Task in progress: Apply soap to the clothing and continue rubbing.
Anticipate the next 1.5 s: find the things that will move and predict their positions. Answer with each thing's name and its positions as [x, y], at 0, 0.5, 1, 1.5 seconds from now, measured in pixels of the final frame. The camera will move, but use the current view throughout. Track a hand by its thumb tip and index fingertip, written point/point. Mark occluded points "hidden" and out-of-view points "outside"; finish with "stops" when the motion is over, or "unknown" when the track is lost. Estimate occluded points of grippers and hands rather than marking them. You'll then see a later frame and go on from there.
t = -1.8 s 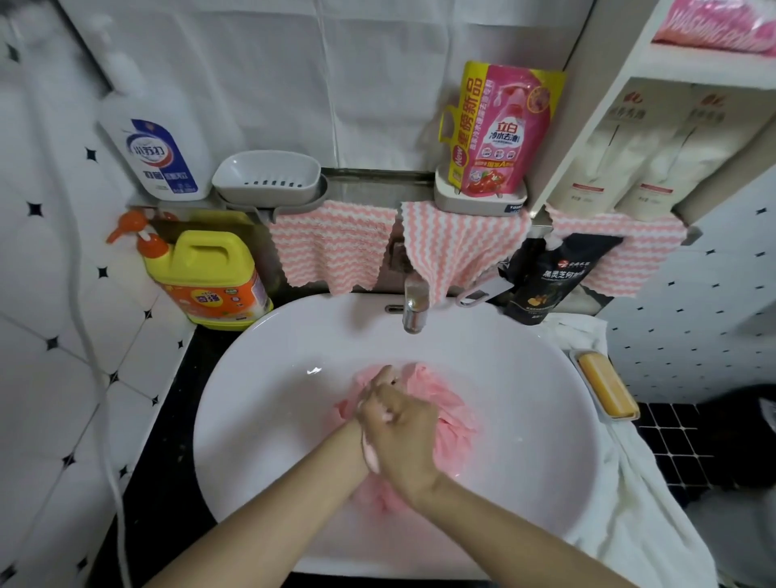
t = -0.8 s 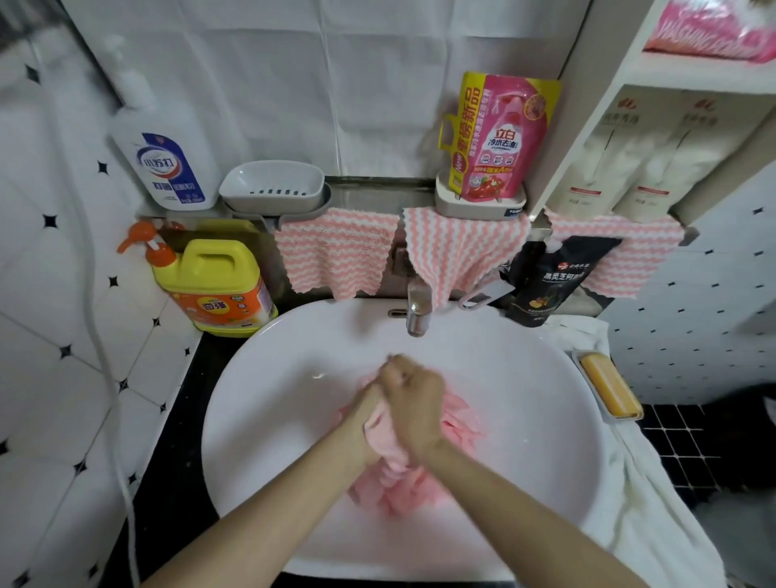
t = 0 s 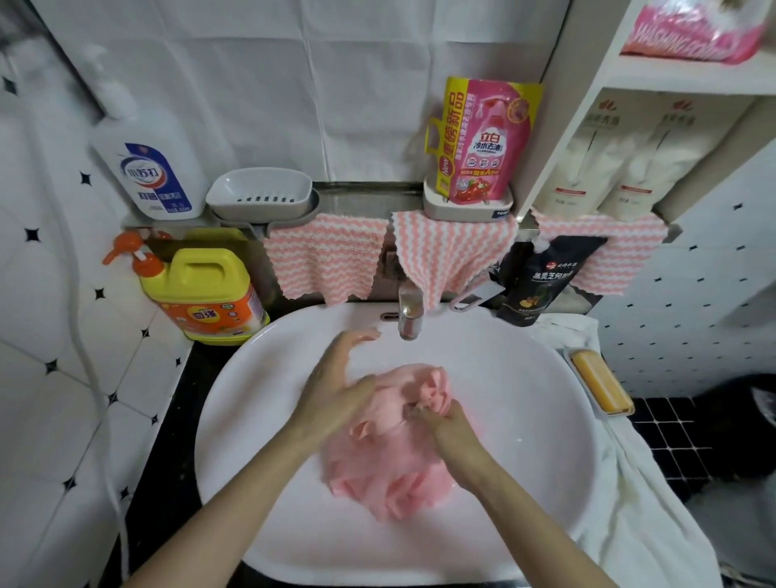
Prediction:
pink garment: [390, 441] [413, 399] [408, 414] [400, 415]
left hand: [382, 383]/[383, 344] [369, 336]/[370, 349] [382, 364]/[377, 374] [355, 339]/[363, 346]
right hand: [406, 411]/[398, 408] [448, 350]/[440, 338] [469, 365]/[455, 353] [429, 392]/[434, 394]

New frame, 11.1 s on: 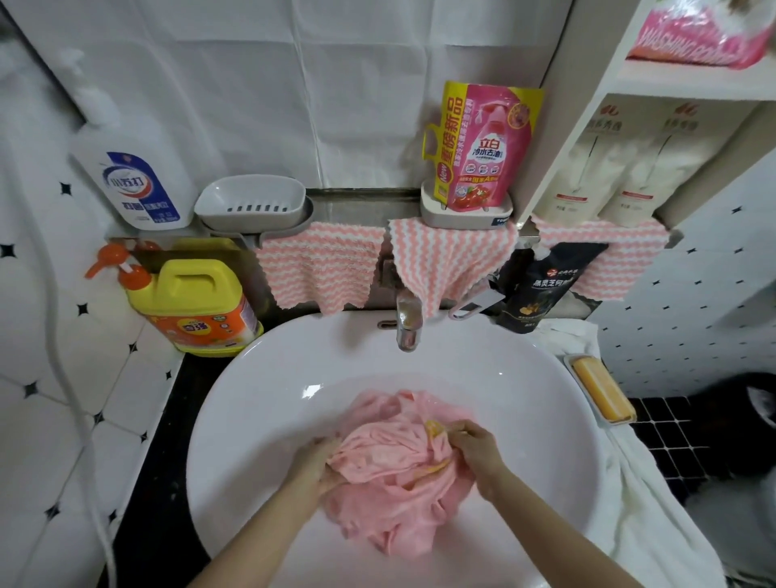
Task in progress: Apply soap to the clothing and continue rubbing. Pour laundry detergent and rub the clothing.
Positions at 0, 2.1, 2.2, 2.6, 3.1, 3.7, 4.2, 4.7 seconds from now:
pink garment: [395, 468] [405, 453] stops
white and pink detergent pouch: [703, 32] [703, 32] [703, 32] [703, 32] [703, 32] [703, 32] outside outside

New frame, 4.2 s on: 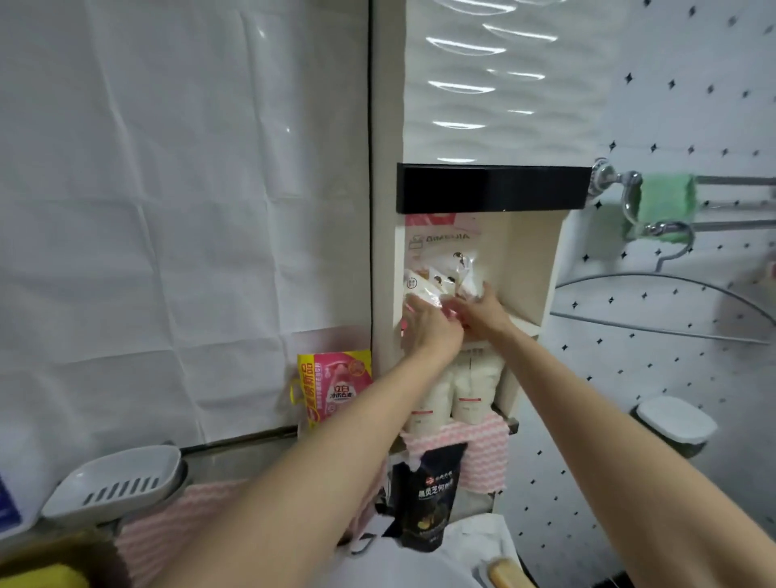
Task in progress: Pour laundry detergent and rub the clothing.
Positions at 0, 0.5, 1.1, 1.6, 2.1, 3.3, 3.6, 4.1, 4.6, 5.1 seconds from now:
white and pink detergent pouch: [441, 269] [518, 403] outside outside outside outside outside outside [375, 559] [399, 523]
small white screw cap: hidden [480, 303] [405, 491] [397, 572] [386, 575] outside outside [373, 537] [324, 565] outside
left hand: [450, 317]/[408, 299] [454, 399]/[400, 347] [420, 580]/[393, 517] outside/[420, 578] [391, 579]/[389, 576] outside outside [415, 553]/[392, 563] [296, 566]/[302, 550] outside/[289, 574]
right hand: [438, 302]/[465, 295] [513, 460]/[522, 447] outside outside outside outside outside outside outside [449, 576]/[440, 529]

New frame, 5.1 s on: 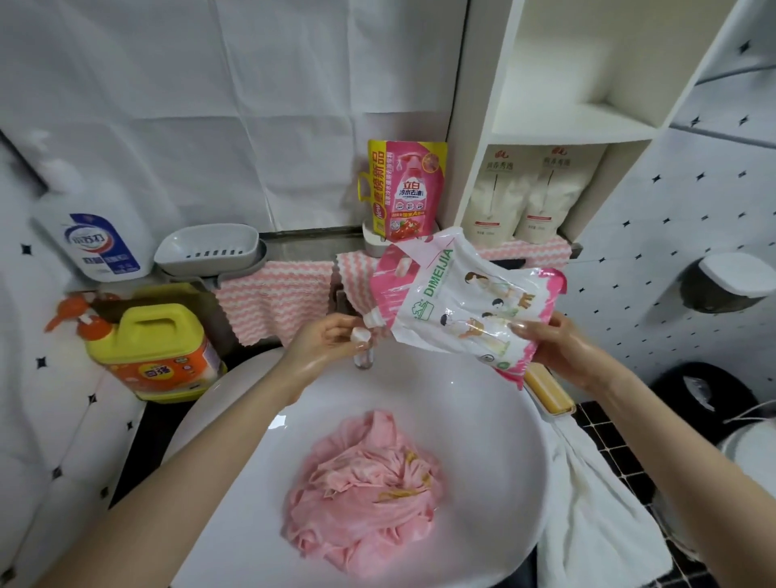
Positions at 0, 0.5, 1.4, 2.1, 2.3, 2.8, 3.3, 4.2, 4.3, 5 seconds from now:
white and pink detergent pouch: [463, 303] [447, 292] [441, 283] [439, 281] [440, 281] [457, 301] [446, 346] [433, 376] [432, 379] [428, 382]
left hand: [366, 347]/[367, 326] [366, 350]/[363, 328] [364, 354]/[360, 332] [369, 363]/[367, 343] [369, 360]/[366, 338] [365, 349]/[365, 327] [361, 346]/[359, 322] [340, 366]/[324, 377] [349, 347]/[353, 348] [367, 329]/[347, 346]
right hand: [512, 337]/[497, 316] [505, 317]/[495, 287] [492, 290]/[489, 267] [485, 282]/[479, 255] [490, 283]/[487, 261] [498, 322]/[500, 303] [483, 372]/[465, 358] [456, 416]/[433, 388] [454, 422]/[432, 393] [449, 422]/[436, 390]

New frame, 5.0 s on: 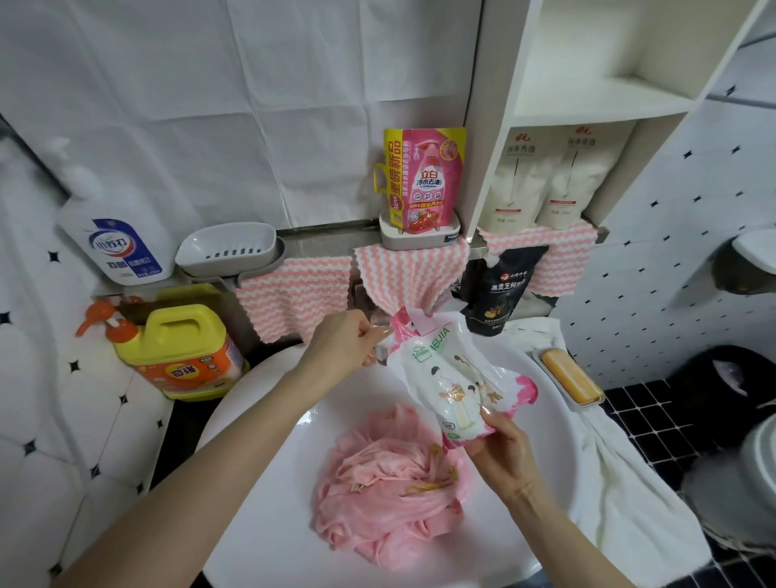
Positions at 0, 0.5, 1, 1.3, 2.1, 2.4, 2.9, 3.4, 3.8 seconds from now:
white and pink detergent pouch: [451, 376] [445, 365] [424, 347] [433, 357] [438, 362] [434, 353] [439, 358] [445, 353] [468, 355]
small white screw cap: hidden [380, 304] [412, 286] [401, 287] [400, 294] [412, 293] [416, 295] [420, 294] [446, 292]
left hand: [388, 325]/[368, 342] [401, 317]/[386, 305] [424, 309]/[414, 267] [420, 306]/[388, 258] [437, 311]/[418, 289] [440, 322]/[431, 314] [436, 326]/[416, 306] [445, 324]/[430, 310] [471, 324]/[455, 309]
right hand: [476, 417]/[459, 384] [468, 431]/[449, 412] [428, 258]/[418, 241] [405, 284]/[400, 282] [399, 286]/[408, 283] [408, 298]/[413, 291] [410, 295]/[418, 292] [413, 294]/[422, 290] [437, 297]/[454, 280]

